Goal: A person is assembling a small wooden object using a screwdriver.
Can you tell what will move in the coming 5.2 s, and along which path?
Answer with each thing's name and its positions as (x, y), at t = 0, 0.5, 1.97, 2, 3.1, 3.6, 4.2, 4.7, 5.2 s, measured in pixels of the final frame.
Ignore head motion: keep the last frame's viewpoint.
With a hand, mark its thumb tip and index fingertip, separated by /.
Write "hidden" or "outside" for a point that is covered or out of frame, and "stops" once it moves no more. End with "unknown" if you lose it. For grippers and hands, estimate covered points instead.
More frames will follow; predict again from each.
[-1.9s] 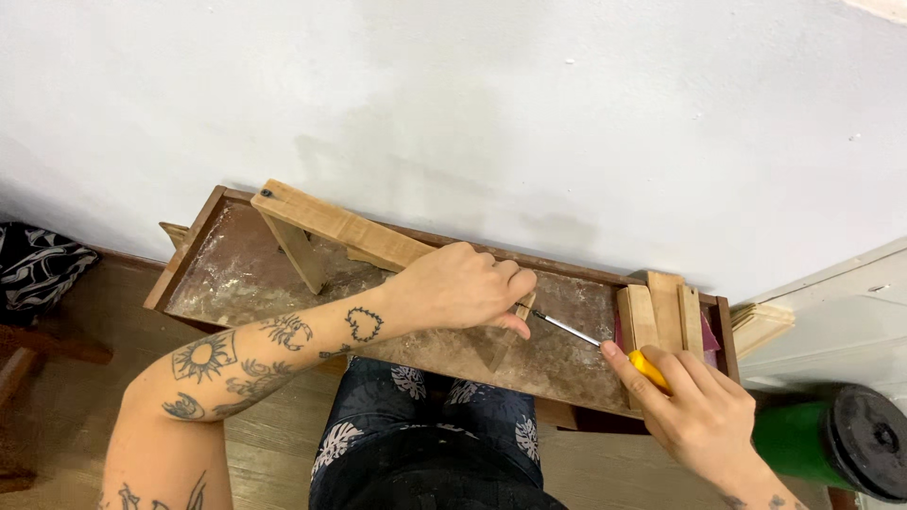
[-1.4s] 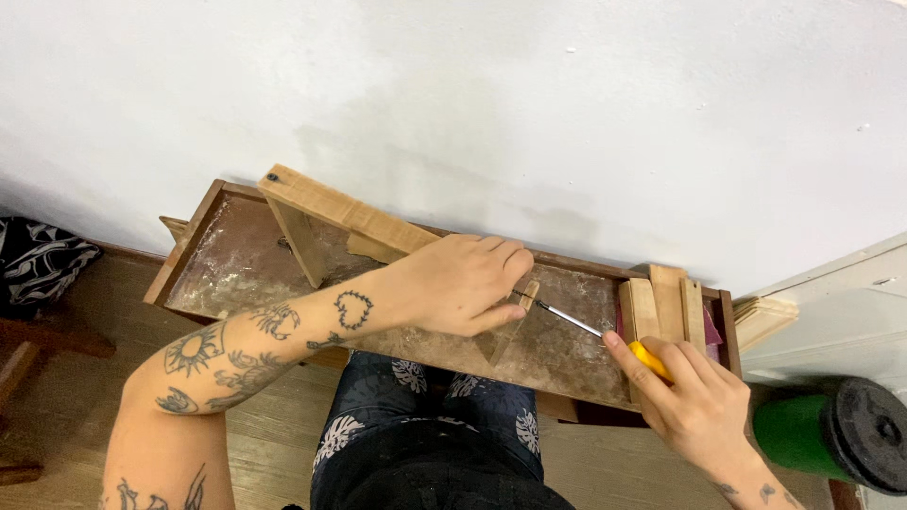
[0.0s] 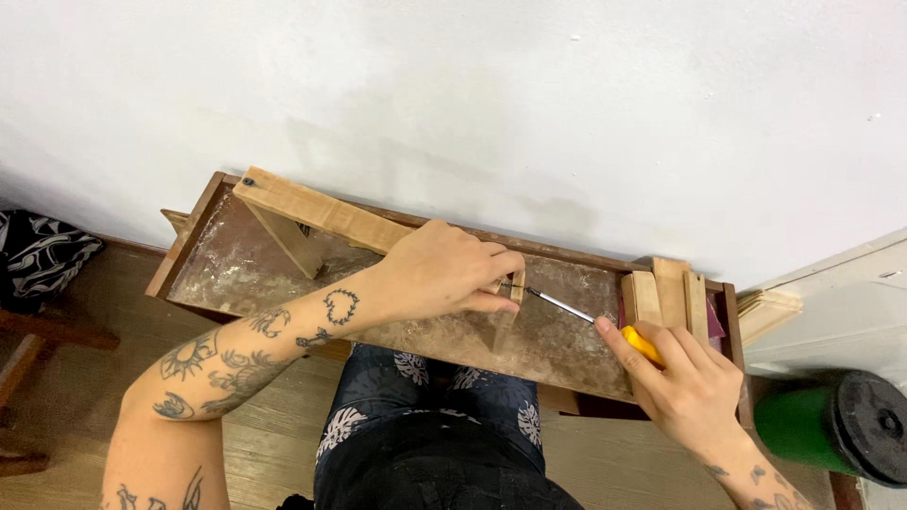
yellow-handled screwdriver: (621, 331) (625, 330) (633, 338) (633, 338) (535, 318) (527, 320) (517, 337) (526, 337) (535, 334)
wooden frame with screws: (374, 239) (386, 242) (395, 242) (395, 240) (372, 242) (363, 235) (363, 240) (375, 246) (389, 245)
left hand: (516, 313)/(496, 275) (524, 307)/(500, 270) (534, 321)/(511, 269) (534, 321)/(512, 269) (519, 315)/(509, 264) (491, 309)/(479, 254) (494, 324)/(472, 269) (511, 329)/(503, 269) (524, 327)/(517, 264)
right hand: (640, 339)/(600, 320) (655, 343)/(609, 320) (652, 350)/(614, 327) (650, 349)/(614, 327) (495, 313)/(523, 274) (489, 313)/(513, 278) (491, 316)/(511, 289) (502, 319)/(529, 293) (505, 316)/(536, 289)

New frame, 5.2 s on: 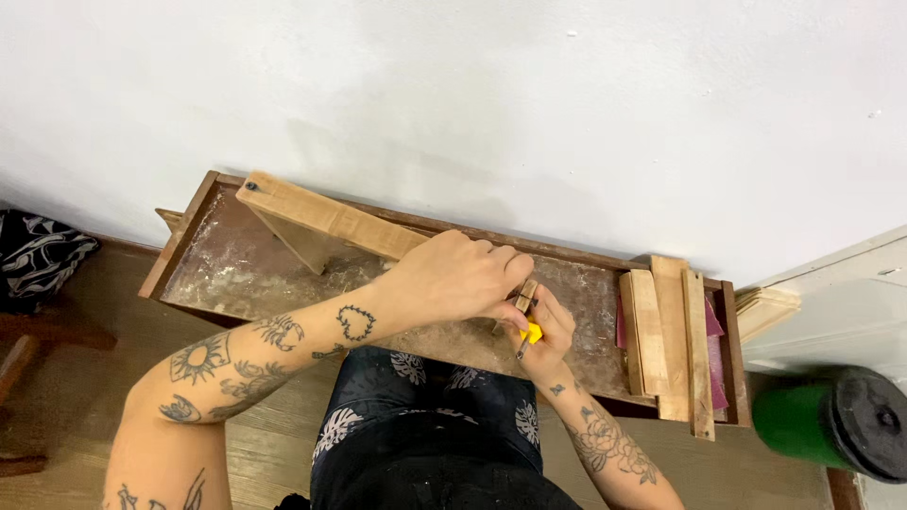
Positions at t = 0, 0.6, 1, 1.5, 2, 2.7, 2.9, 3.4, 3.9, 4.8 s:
yellow-handled screwdriver: (531, 334) (531, 327) (531, 320) (522, 324) (526, 323) (532, 327) (531, 329) (543, 329) (639, 318) (636, 335)
wooden frame with screws: (383, 245) (389, 243) (390, 234) (366, 244) (383, 232) (380, 237) (382, 237) (401, 237) (388, 235) (397, 232)
left hand: (519, 328)/(513, 265) (536, 323)/(532, 270) (527, 317)/(530, 255) (510, 307)/(499, 257) (512, 316)/(500, 263) (526, 312)/(528, 266) (523, 318)/(525, 268) (543, 321)/(535, 267) (533, 316)/(513, 269) (538, 322)/(512, 275)
right hand: (501, 316)/(532, 288) (505, 311)/(531, 281) (504, 309)/(535, 276) (495, 309)/(528, 275) (495, 309)/(530, 275) (506, 316)/(535, 280) (505, 317)/(533, 282) (514, 314)/(549, 279) (629, 332)/(640, 300) (658, 334)/(611, 321)

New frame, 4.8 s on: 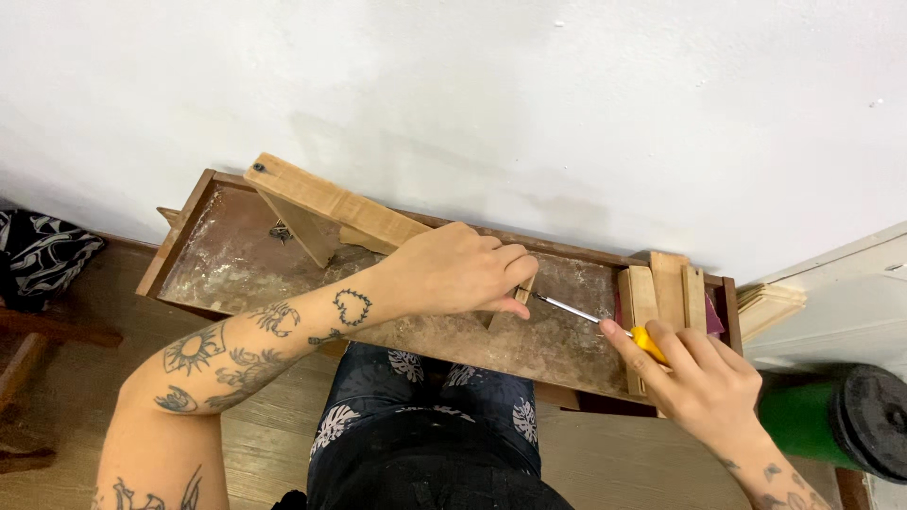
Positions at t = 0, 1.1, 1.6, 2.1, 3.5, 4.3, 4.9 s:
yellow-handled screwdriver: (629, 333) (630, 326) (618, 343) (637, 352) (623, 348) (605, 361) (556, 286)
wooden frame with screws: (387, 229) (388, 231) (387, 227) (401, 227) (388, 221) (387, 210) (400, 219)
left hand: (529, 320)/(503, 273) (523, 325)/(505, 273) (523, 326)/(506, 276) (528, 338)/(517, 287) (513, 330)/(500, 281) (513, 316)/(497, 268) (527, 315)/(521, 264)
right hand: (651, 332)/(604, 319) (649, 322)/(603, 314) (627, 352)/(593, 320) (621, 357)/(640, 339) (642, 346)/(587, 322) (603, 347)/(560, 330) (521, 321)/(537, 271)

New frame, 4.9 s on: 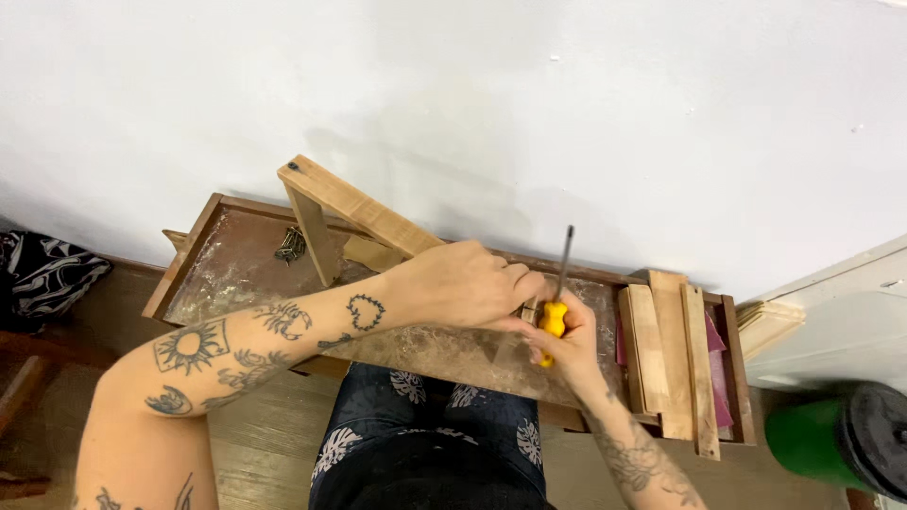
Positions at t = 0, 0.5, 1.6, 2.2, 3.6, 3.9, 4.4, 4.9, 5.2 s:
yellow-handled screwdriver: (556, 305) (556, 305) (566, 301) (639, 342) (631, 331) (632, 329) (627, 336) (651, 327) (635, 325)
left hand: (527, 334)/(521, 284) (538, 324)/(528, 272) (546, 322)/(533, 271) (547, 331)/(521, 283) (546, 322)/(523, 280) stops
right hand: (522, 339)/(537, 290) (524, 322)/(539, 297) (537, 312)/(545, 288) (649, 352)/(615, 318) (610, 324)/(630, 351) (605, 325)/(643, 365) (608, 321)/(630, 350) (613, 327)/(654, 329) (603, 324)/(632, 325)

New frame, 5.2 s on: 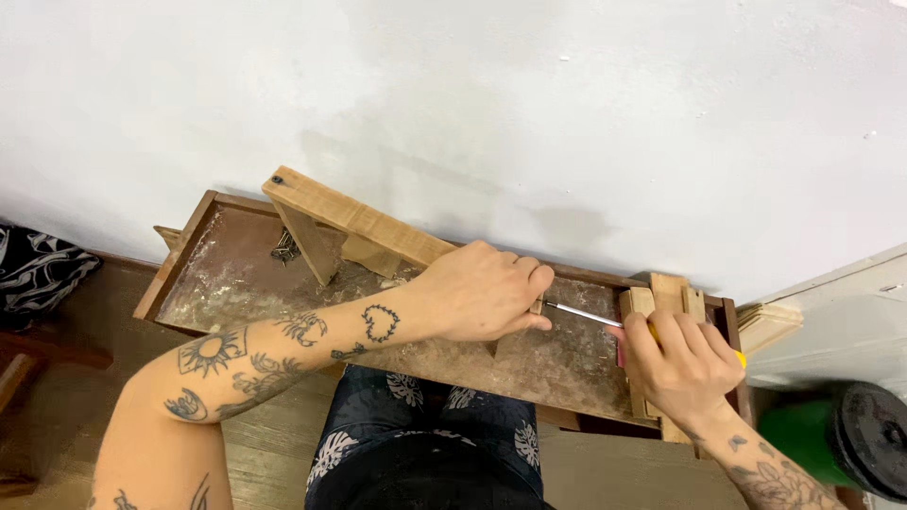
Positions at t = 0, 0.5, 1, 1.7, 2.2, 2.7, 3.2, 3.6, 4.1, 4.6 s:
yellow-handled screwdriver: (645, 331) (630, 343) (645, 329) (662, 321) (642, 325) (644, 325) (637, 333) (627, 336) (627, 341) (621, 330)
wooden frame with screws: (400, 245) (403, 246) (396, 240) (399, 237) (394, 238) (390, 241) (394, 243) (395, 243) (378, 243) (368, 232)
left hand: (550, 327)/(522, 285) (548, 330)/(524, 290) (544, 327)/(517, 285) (546, 326)/(517, 286) (545, 326)/(518, 284) (536, 326)/(515, 284) (542, 326)/(515, 285) (543, 327)/(517, 288) (522, 337)/(508, 291) (487, 315)/(467, 271)
right hand: (612, 330)/(640, 331) (600, 334)/(633, 378) (602, 327)/(641, 335) (609, 319)/(652, 313) (600, 317)/(636, 336) (593, 319)/(632, 338) (587, 318)/(625, 339) (588, 322)/(627, 359) (670, 361)/(603, 316) (676, 346)/(577, 303)

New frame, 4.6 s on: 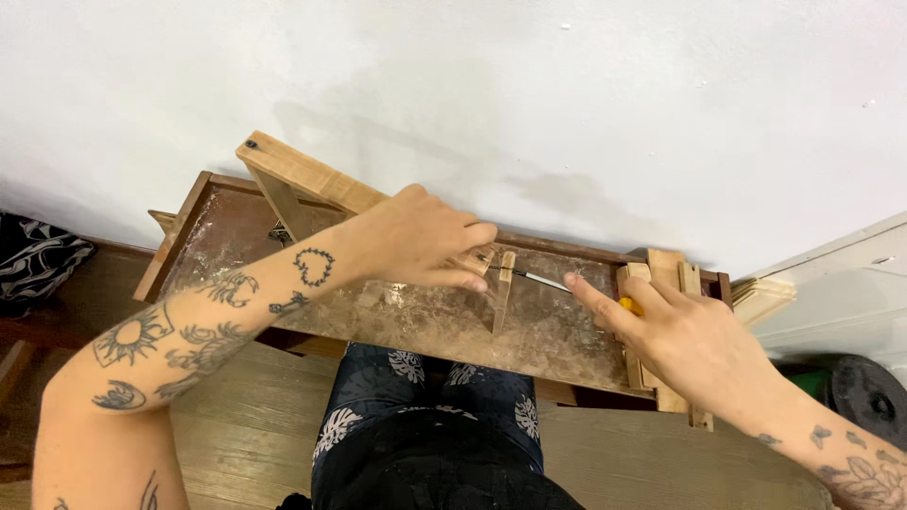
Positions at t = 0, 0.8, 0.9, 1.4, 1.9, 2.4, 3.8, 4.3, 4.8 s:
yellow-handled screwdriver: (618, 303) (614, 298) (584, 283) (577, 278) (592, 275) (590, 276) (606, 264) (614, 289) (673, 321)
wooden frame with screws: (366, 211) (368, 226) (378, 231) (383, 243) (399, 246) (398, 245) (412, 225) (419, 229) (415, 234)
left hand: (486, 291)/(465, 249) (507, 288)/(492, 248) (514, 299)/(503, 254) (514, 300)/(502, 257) (536, 291)/(524, 250) (537, 288)/(527, 247) (548, 280)/(531, 241) (552, 297)/(540, 246) (563, 315)/(534, 264)
right hand: (671, 318)/(575, 278) (564, 315)/(571, 258) (541, 304)/(543, 245) (536, 289)/(535, 256) (559, 279)/(555, 250) (560, 277)/(555, 247) (566, 270)/(569, 239) (597, 299)/(591, 261) (674, 335)/(650, 301)

